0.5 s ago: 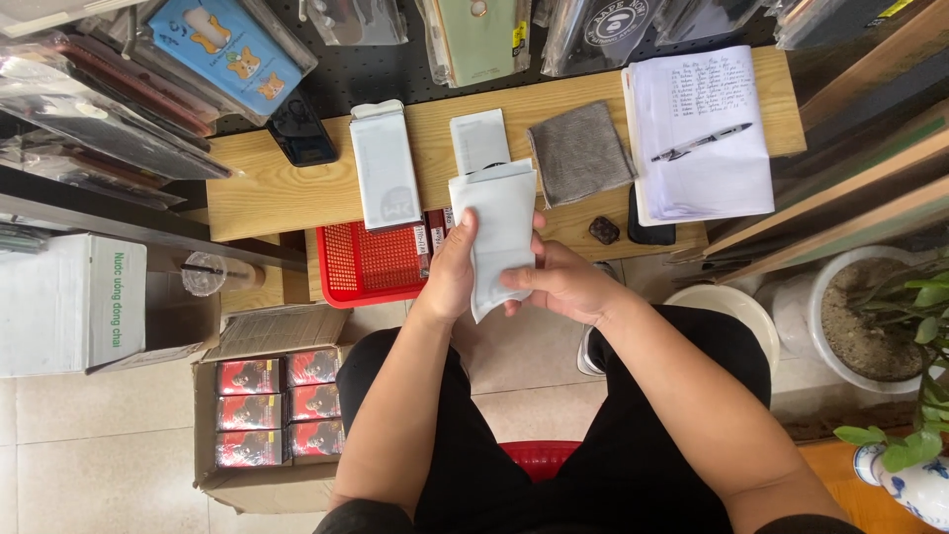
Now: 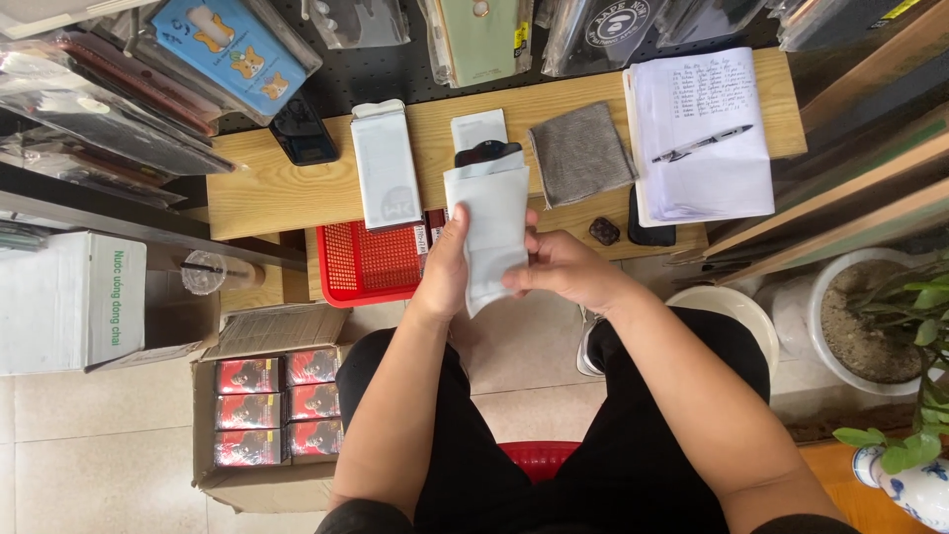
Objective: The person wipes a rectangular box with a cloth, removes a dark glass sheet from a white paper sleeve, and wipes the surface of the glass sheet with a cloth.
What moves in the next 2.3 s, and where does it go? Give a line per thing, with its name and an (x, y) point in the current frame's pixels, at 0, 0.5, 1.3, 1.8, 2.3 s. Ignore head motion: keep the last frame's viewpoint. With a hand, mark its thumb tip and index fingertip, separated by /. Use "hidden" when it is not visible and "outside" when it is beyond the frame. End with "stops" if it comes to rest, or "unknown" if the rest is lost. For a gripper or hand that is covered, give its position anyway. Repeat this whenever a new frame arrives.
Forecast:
white paper sleeve: (491, 234) (531, 274) (554, 290) (559, 307) (543, 304)
dark glass sheet: (488, 153) (563, 207) (589, 204) (659, 183) (577, 232)
left hand: (468, 195)/(532, 208) (540, 236)/(563, 249) (555, 261)/(614, 266) (564, 291)/(613, 289) (548, 238)/(594, 249)
right hand: (499, 280)/(497, 270) (576, 196)/(572, 193) (614, 178)/(573, 167) (755, 118)/(699, 110) (629, 147)/(583, 155)

